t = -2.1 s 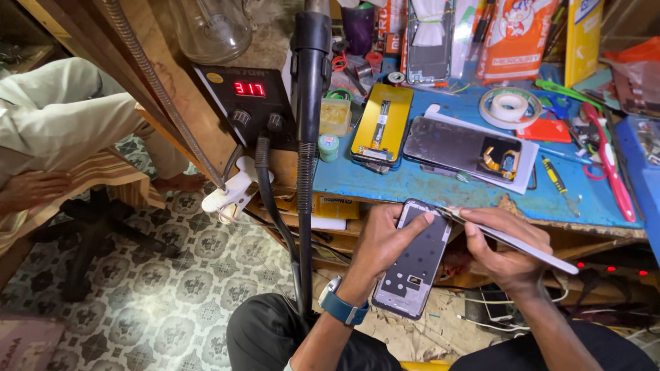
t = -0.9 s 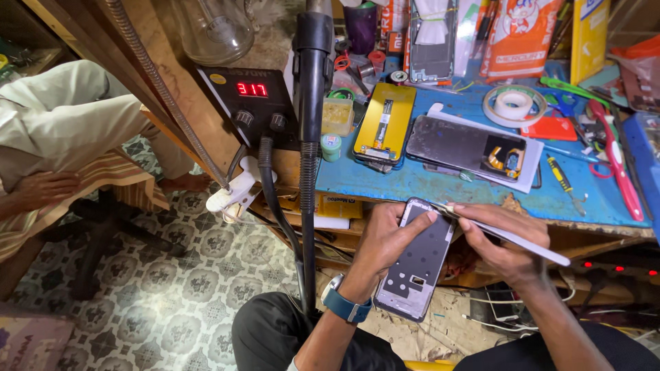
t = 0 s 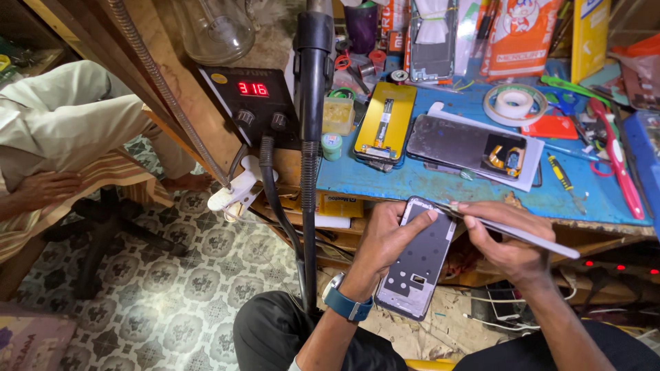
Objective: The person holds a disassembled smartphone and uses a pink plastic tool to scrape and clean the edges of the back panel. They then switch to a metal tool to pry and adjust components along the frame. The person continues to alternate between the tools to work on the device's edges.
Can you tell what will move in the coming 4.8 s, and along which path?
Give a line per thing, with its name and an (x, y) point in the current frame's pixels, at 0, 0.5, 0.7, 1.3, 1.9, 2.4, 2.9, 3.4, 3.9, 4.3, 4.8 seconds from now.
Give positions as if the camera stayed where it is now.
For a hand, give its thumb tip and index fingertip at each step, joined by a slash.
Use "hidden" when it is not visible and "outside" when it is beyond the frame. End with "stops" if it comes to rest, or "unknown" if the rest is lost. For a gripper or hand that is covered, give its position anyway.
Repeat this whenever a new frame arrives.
disassembled smartphone frame: (416, 259) (416, 258) (416, 259) (416, 259) (427, 264) (444, 254) (448, 254) (445, 255) (447, 255) stops
metal tweezers: (509, 231) (515, 230) (516, 231) (509, 232) (553, 208) (590, 187) stops
pink toothbrush: (616, 157) (616, 157) (616, 157) (616, 157) (616, 157) (620, 132) (454, 228) (448, 232) (459, 227) (508, 218) (636, 144)
right hand: (468, 217)/(466, 206) (471, 216)/(471, 205) (470, 216)/(470, 205) (470, 217)/(467, 206) (647, 192)/(658, 189) (633, 156)/(657, 163) (502, 273)/(484, 232) (489, 271)/(482, 228) (481, 278)/(466, 234) (516, 260)/(520, 219) outside/(658, 166)

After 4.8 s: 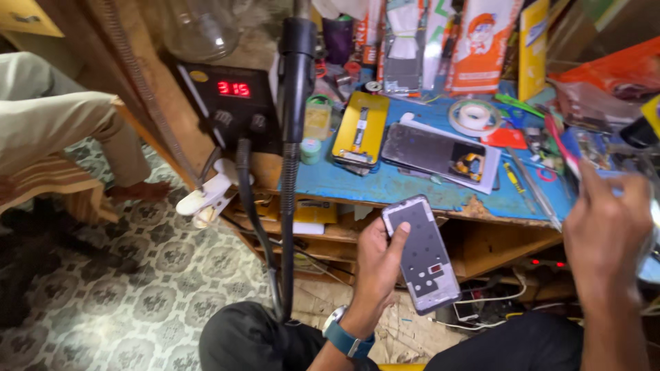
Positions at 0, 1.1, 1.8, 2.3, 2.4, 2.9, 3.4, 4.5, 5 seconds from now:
disassembled smartphone frame: (422, 255) (403, 259) stops
metal tweezers: (535, 190) (480, 234) (475, 239) (476, 235) (476, 234) (481, 231) stops
right hand: (586, 198)/(584, 174) (446, 215)/(447, 204) (440, 220)/(440, 209) (440, 219)/(438, 208) (440, 220)/(438, 208) (443, 218)/(441, 208) stops

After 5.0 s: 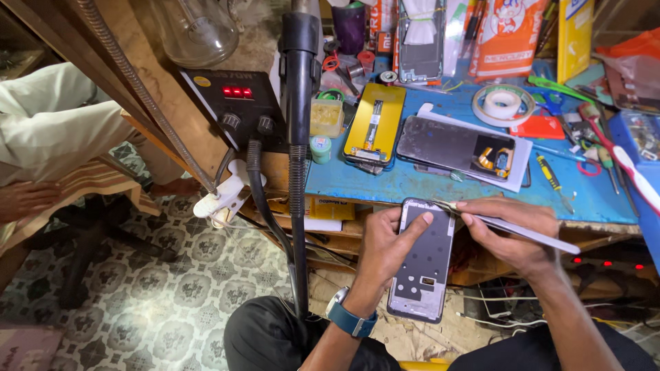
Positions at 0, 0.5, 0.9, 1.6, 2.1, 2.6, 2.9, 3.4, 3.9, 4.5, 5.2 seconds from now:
disassembled smartphone frame: (422, 260) (421, 260) (421, 260) (422, 260) (439, 262) (443, 253) (442, 257) (445, 253) (447, 241) (442, 250) (442, 253)
metal tweezers: (509, 228) (509, 225) (509, 224) (541, 222) (565, 167) stops
pink toothbrush: (622, 159) (622, 159) (622, 159) (622, 159) (623, 150) (522, 187) (455, 212) (471, 208) (415, 223) (426, 227) (467, 214)
right hand: (467, 214)/(465, 203) (468, 214)/(466, 204) (467, 214)/(465, 202) (497, 210)/(494, 195) (610, 170)/(633, 165) unknown

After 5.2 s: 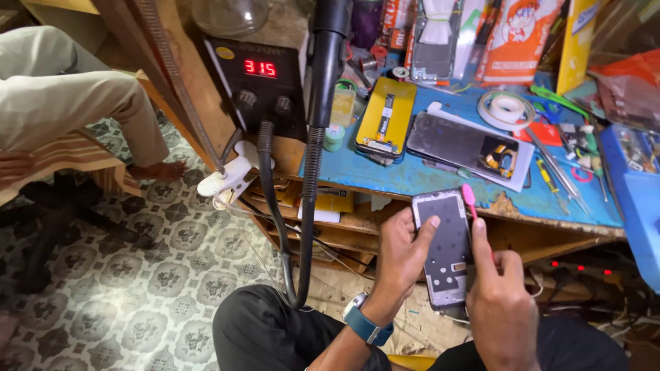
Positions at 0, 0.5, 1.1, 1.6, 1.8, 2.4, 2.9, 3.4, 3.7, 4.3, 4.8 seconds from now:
disassembled smartphone frame: (444, 248) (447, 250) (462, 256) (443, 251) (440, 250) (441, 253) (442, 250) (441, 247) stops
pink toothbrush: (473, 211) (504, 294) (589, 221) (551, 207) (485, 272) (480, 215) (479, 233) (431, 255) (428, 243) (480, 215) (622, 174)
left hand: (437, 218)/(442, 214) (435, 216)/(439, 210) (370, 265)/(436, 234) (408, 248)/(463, 244) (407, 251)/(456, 244) (409, 254)/(459, 247) (409, 254)/(460, 247) (409, 249)/(459, 241) (408, 245)/(460, 241) (408, 247)/(461, 243) (405, 244)/(454, 237)
right hand: (494, 267)/(487, 214) (540, 330)/(528, 287) (529, 248)/(528, 237) (547, 260)/(555, 216) (508, 326)/(498, 282) (479, 285)/(482, 230) (488, 300)/(484, 243) (457, 314)/(439, 254) (456, 299)/(438, 239) (477, 282)/(488, 235) (624, 233)/(627, 195)

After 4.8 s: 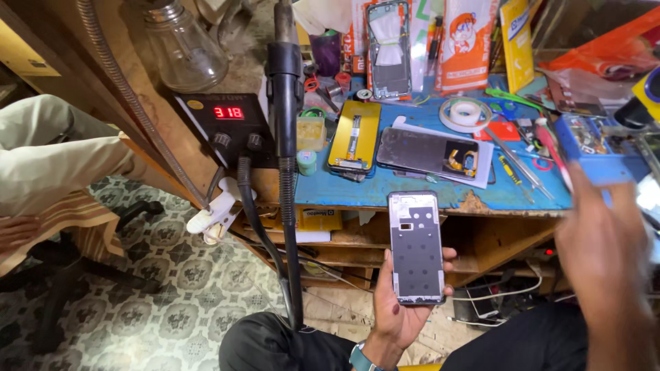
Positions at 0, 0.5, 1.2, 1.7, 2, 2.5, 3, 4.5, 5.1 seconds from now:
metal tweezers: (521, 164) (521, 164) (549, 142) (558, 199) (504, 251) (475, 237) (474, 236) (456, 215) (473, 246)
pink toothbrush: (557, 160) (534, 150) stops
left hand: (385, 250)/(429, 237) (386, 253)/(428, 237) (386, 253)/(430, 238) (382, 254)/(426, 242) (384, 256)/(429, 243) (384, 256)/(426, 246) (383, 256)/(427, 245) (375, 252)/(420, 245) (389, 263)/(427, 245)
right hand: (579, 211)/(574, 176) (543, 183)/(543, 169) (556, 191)/(563, 178) (512, 209)/(500, 196) (469, 226)/(470, 207) (450, 221)/(452, 203) (450, 219)/(452, 203) (423, 209)/(418, 190) (443, 225)/(447, 209)

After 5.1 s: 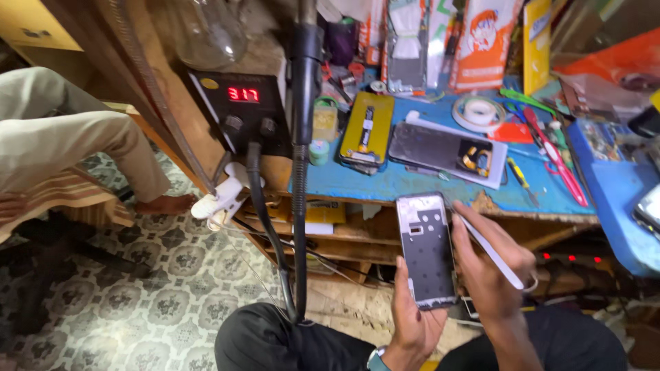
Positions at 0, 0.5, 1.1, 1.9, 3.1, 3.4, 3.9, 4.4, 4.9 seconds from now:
disassembled smartphone frame: (426, 250) (422, 250) (425, 249) (410, 239) stops
metal tweezers: (488, 247) (458, 227) (509, 247) (468, 267) (466, 257) (465, 257) (467, 263) (465, 267) (462, 258)
left hand: (396, 261)/(435, 244) (393, 260)/(429, 249) (397, 256)/(441, 242) (418, 246)/(417, 226) (419, 245)/(415, 224) (419, 245)/(415, 224) (420, 243)/(412, 219) stops
right hand: (458, 225)/(463, 209) (430, 211)/(432, 193) (475, 221)/(480, 205) (443, 239)/(448, 223) (441, 230)/(447, 212) (439, 232)/(445, 214) (442, 233)/(448, 217) (440, 236)/(447, 217) (430, 218)/(435, 199)

